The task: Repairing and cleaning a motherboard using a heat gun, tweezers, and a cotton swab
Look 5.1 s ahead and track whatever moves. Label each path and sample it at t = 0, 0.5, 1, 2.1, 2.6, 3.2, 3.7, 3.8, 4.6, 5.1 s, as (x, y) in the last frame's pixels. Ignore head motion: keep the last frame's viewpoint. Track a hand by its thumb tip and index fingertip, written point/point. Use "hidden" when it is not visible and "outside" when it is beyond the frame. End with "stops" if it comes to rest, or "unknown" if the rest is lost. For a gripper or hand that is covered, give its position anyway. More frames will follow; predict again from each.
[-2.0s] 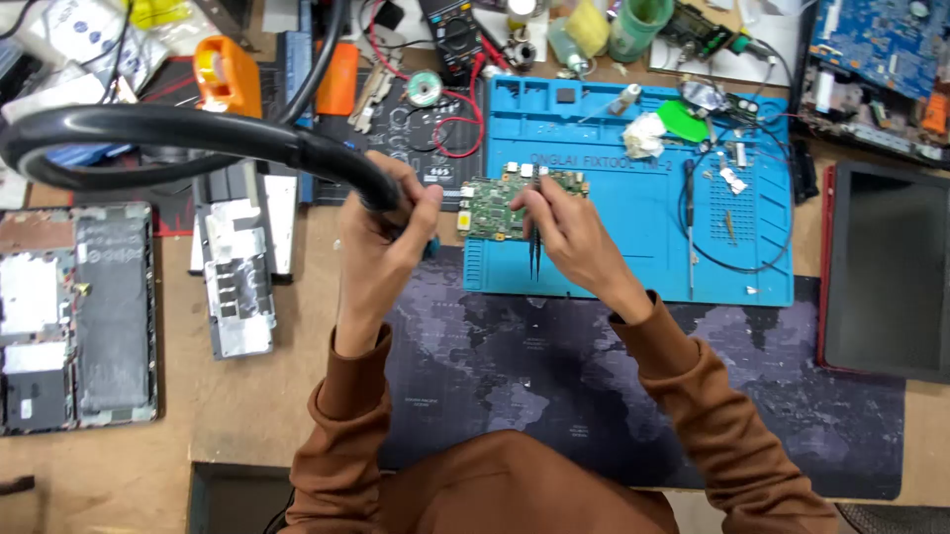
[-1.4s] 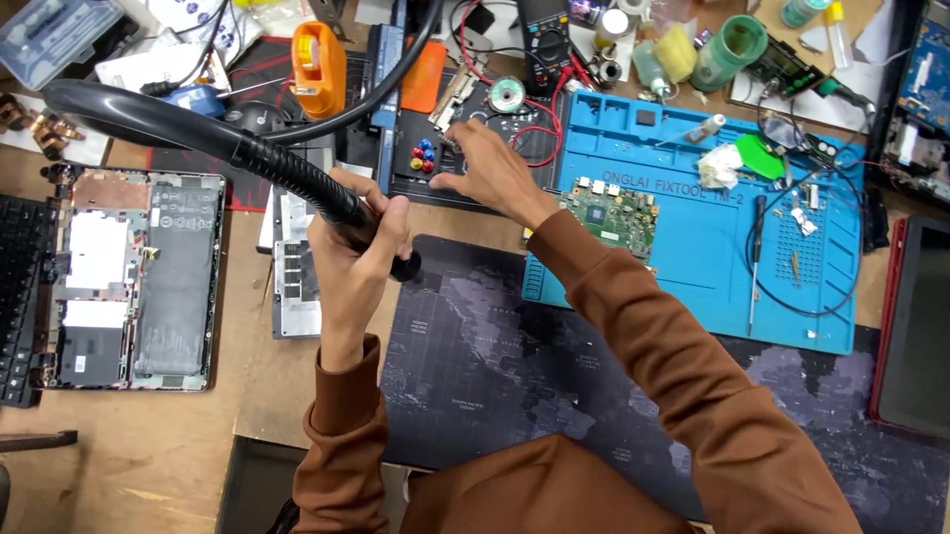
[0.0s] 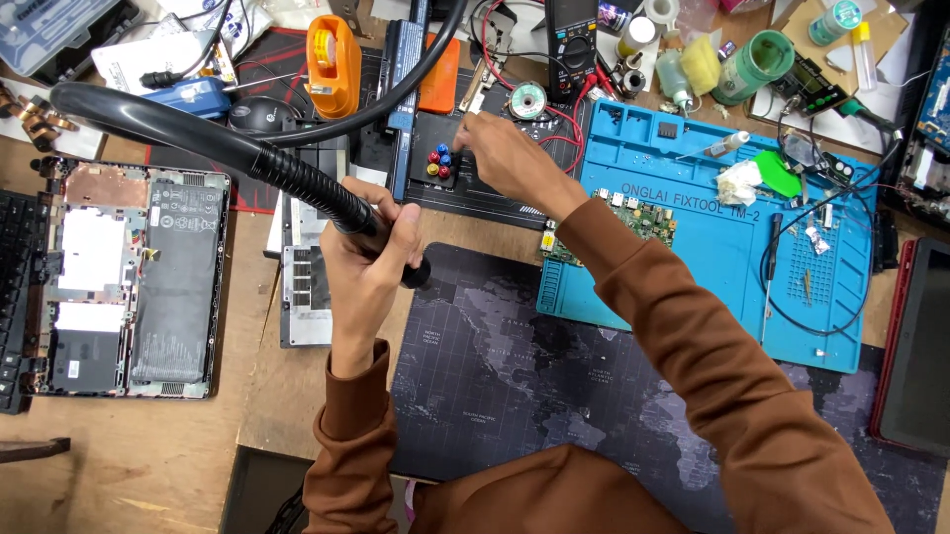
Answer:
black heat gun with hose: (367, 227) (371, 227) (372, 227) (523, 209) (548, 181) (551, 172) (555, 174) (557, 176) (665, 184) (731, 136)
metal tweezers: hidden hidden hidden (854, 219) hidden hidden hidden hidden (805, 207) (777, 180)
dark metal plate with colored knobs: (456, 159) (451, 154) (445, 155) (752, 252) (742, 279) (719, 269) (693, 261) (695, 262) (705, 261) (705, 261)
left hand: (416, 205)/(399, 220) (417, 205)/(401, 217) (423, 207)/(409, 219) (561, 176)/(533, 186) (571, 143)/(557, 160) (576, 138)/(558, 154) (581, 141)/(565, 158) (586, 140)/(567, 155) (699, 159)/(676, 163) (766, 113)/(741, 118)
right hand: (458, 133)/(463, 152) (432, 196)/(452, 114) (429, 204)/(465, 138) (744, 315)/(824, 249) (738, 329)/(799, 274) (727, 322)/(762, 259) (696, 305)/(715, 237) (697, 305)/(715, 233) (795, 198)/(766, 200) (773, 179)/(780, 173)

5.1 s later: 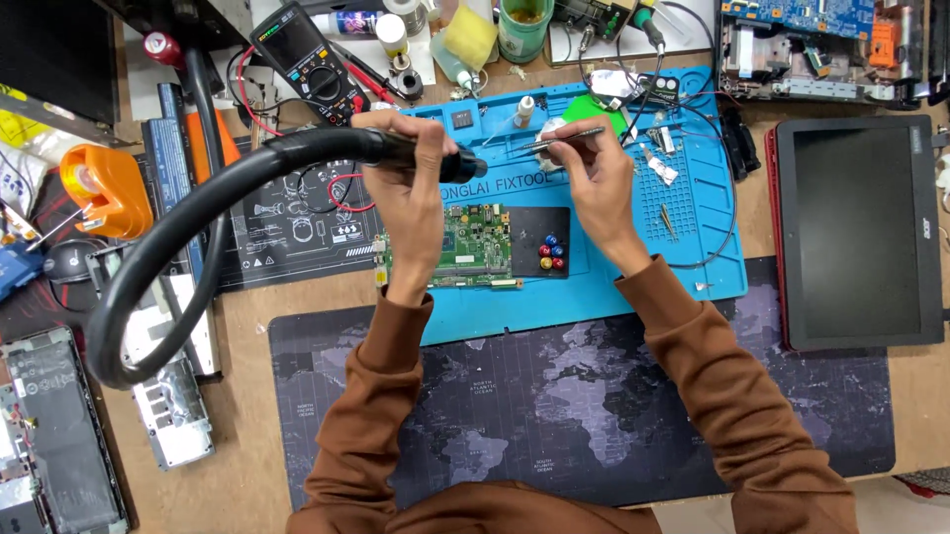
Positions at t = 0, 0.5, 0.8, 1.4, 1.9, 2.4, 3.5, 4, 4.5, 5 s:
black heat gun with hose: (413, 153) (423, 141) (417, 143) (406, 147) (374, 183) (372, 209) (405, 201) (404, 201) (400, 204) (393, 206)
metal tweezers: (558, 141) (551, 136) (547, 136) (548, 141) (562, 192) (573, 210) (589, 176) (579, 175) (582, 161) (563, 184)
left hand: (430, 119)/(416, 129) (450, 112)/(430, 120) (444, 115)/(425, 124) (432, 117)/(414, 128) (397, 150)/(382, 160) (396, 176)/(384, 189) (436, 173)/(422, 187) (434, 172)/(420, 187) (432, 173)/(417, 188) (421, 176)/(410, 190)
right hand: (554, 141)/(558, 133) (550, 132)/(556, 128) (545, 133)/(551, 130) (546, 136)/(551, 134) (586, 188)/(576, 194) (594, 206)/(585, 215) (591, 175)/(594, 172) (578, 172)/(583, 171) (585, 157)/(585, 158) (556, 188)/(548, 188)

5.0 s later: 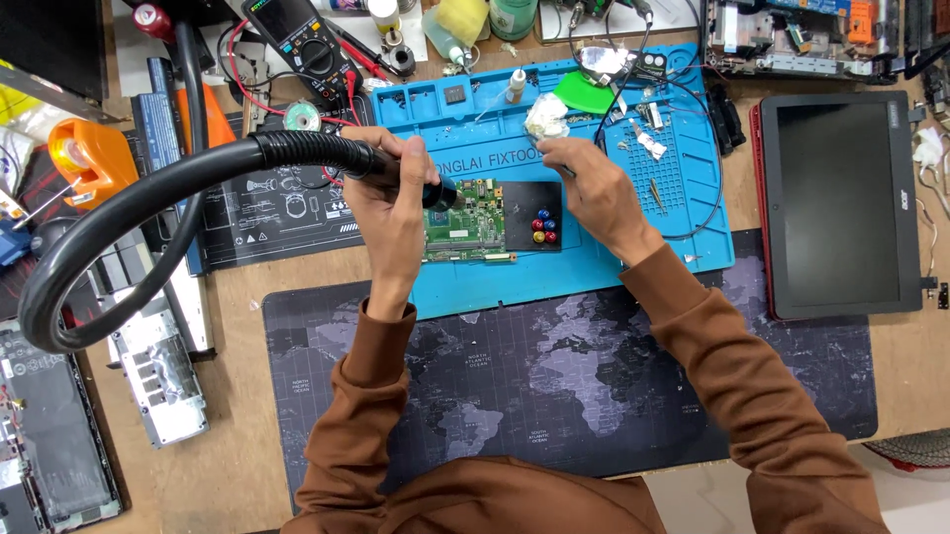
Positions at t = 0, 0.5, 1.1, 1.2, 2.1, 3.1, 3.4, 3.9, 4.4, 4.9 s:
black heat gun with hose: (389, 168) (386, 169) (398, 167) (396, 167) (394, 167) (394, 167) (437, 167) (467, 152) (471, 156) (478, 158)
metal tweezers: (555, 157) (562, 164) (590, 155) (592, 157) (568, 161) (571, 178) (564, 203) (560, 210) stops
left hand: (417, 137)/(406, 152) (415, 138)/(404, 155) (428, 139)/(416, 154) (424, 138)/(413, 153) (425, 139)/(413, 153) (425, 139)/(413, 154) (472, 143)/(459, 153) (510, 144)/(498, 153) (512, 148)/(501, 156) (524, 150)/(513, 161)
right hand: (548, 161)/(540, 161) (566, 167)/(561, 163) (584, 155)/(590, 153) (582, 156)/(590, 152) (554, 159)/(564, 156) (560, 178)/(568, 174) (551, 202)/(563, 199) (543, 210)/(558, 207) stops

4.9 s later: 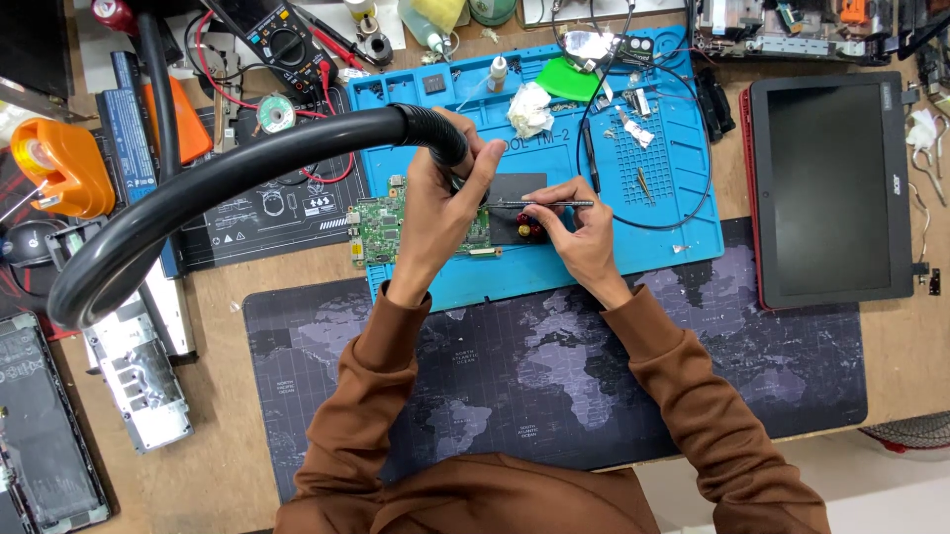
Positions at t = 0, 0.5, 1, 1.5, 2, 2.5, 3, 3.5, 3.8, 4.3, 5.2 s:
left hand: (500, 143)/(489, 154) (498, 146)/(489, 156) (498, 145)/(490, 157) (492, 139)/(482, 153) (485, 144)/(478, 156) (489, 145)/(480, 158) (493, 146)/(485, 156) (482, 147)/(466, 155) (484, 148)/(466, 158) (484, 147)/(466, 159) (490, 146)/(476, 157)

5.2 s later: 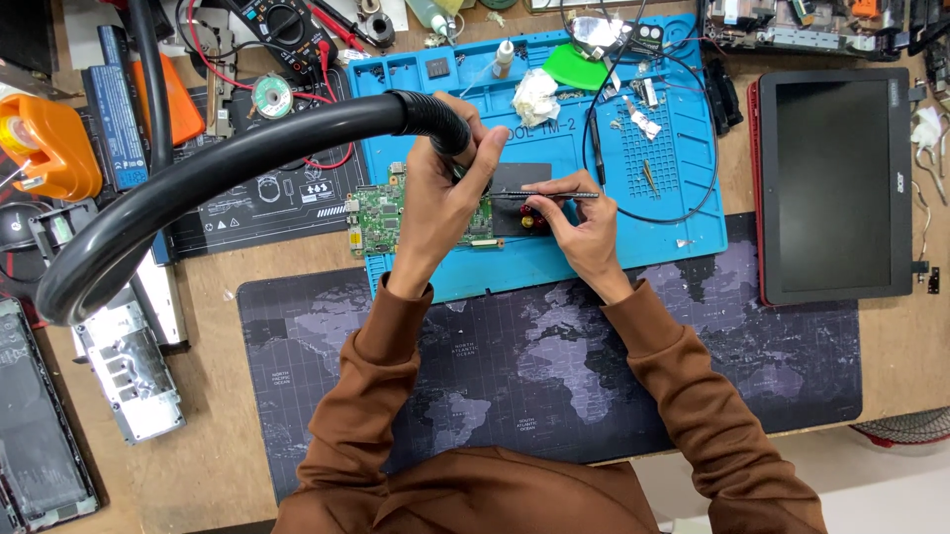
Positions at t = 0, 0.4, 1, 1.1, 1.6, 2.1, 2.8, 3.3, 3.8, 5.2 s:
black heat gun with hose: (454, 141) (457, 143) (450, 142) (449, 142) (456, 143) (452, 143) (421, 151) (378, 155) (389, 164) (426, 154)
metal tweezers: (543, 194) (545, 195) (546, 192) (545, 192) (546, 192) (545, 193) (562, 173) (551, 141) (540, 110) hidden
small needle-tip flux bottle: (503, 59) (503, 59) (503, 59) (503, 59) (503, 59) (503, 59) (503, 59) (503, 59) (504, 102) (516, 191)
left hand: (501, 133)/(485, 144) (501, 135)/(485, 148) (495, 134)/(479, 146) (494, 135)/(478, 148) (500, 136)/(483, 148) (499, 135)/(480, 148) (471, 137)/(449, 150) (430, 142)/(412, 155) (440, 155)/(422, 167) (475, 137)/(462, 151)
right hand: (530, 196)/(534, 191) (531, 196)/(535, 191) (534, 194)/(536, 189) (532, 193)/(534, 189) (532, 193)/(534, 188) (532, 194)/(535, 191) (595, 151)/(564, 157) (513, 75)/(512, 36) (497, 126)/(496, 107) (525, 193)/(517, 182)

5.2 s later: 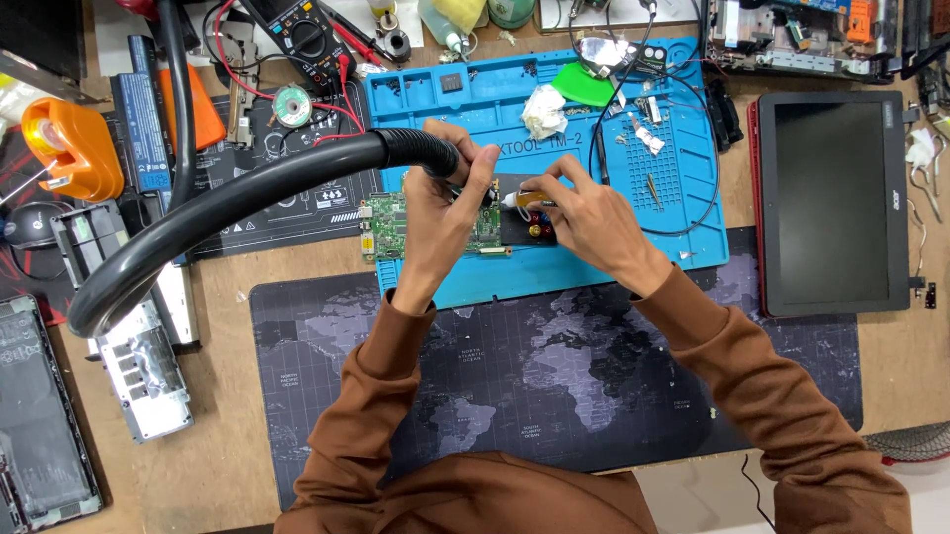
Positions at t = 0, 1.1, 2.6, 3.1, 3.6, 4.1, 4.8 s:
black heat gun with hose: (445, 162) (446, 163) (427, 160) (433, 156) (462, 154) (467, 151) (471, 147)
metal tweezers: hidden hidden hidden (584, 130) (618, 152) (576, 184) (560, 198)
small needle-tip flux bottle: (527, 200) (527, 200) (520, 96) stops
left hand: (493, 146)/(480, 159) (490, 148)/(475, 162) (475, 147)/(456, 161) (482, 147)/(462, 159) (508, 147)/(495, 161) (515, 147)/(504, 160) (514, 140)/(502, 153)
right hand: (535, 203)/(528, 192) (542, 203)/(530, 191) (510, 105)/(520, 89) (565, 116)/(539, 135) (608, 147)/(598, 145) (561, 186)/(562, 173) (542, 200)/(547, 193)

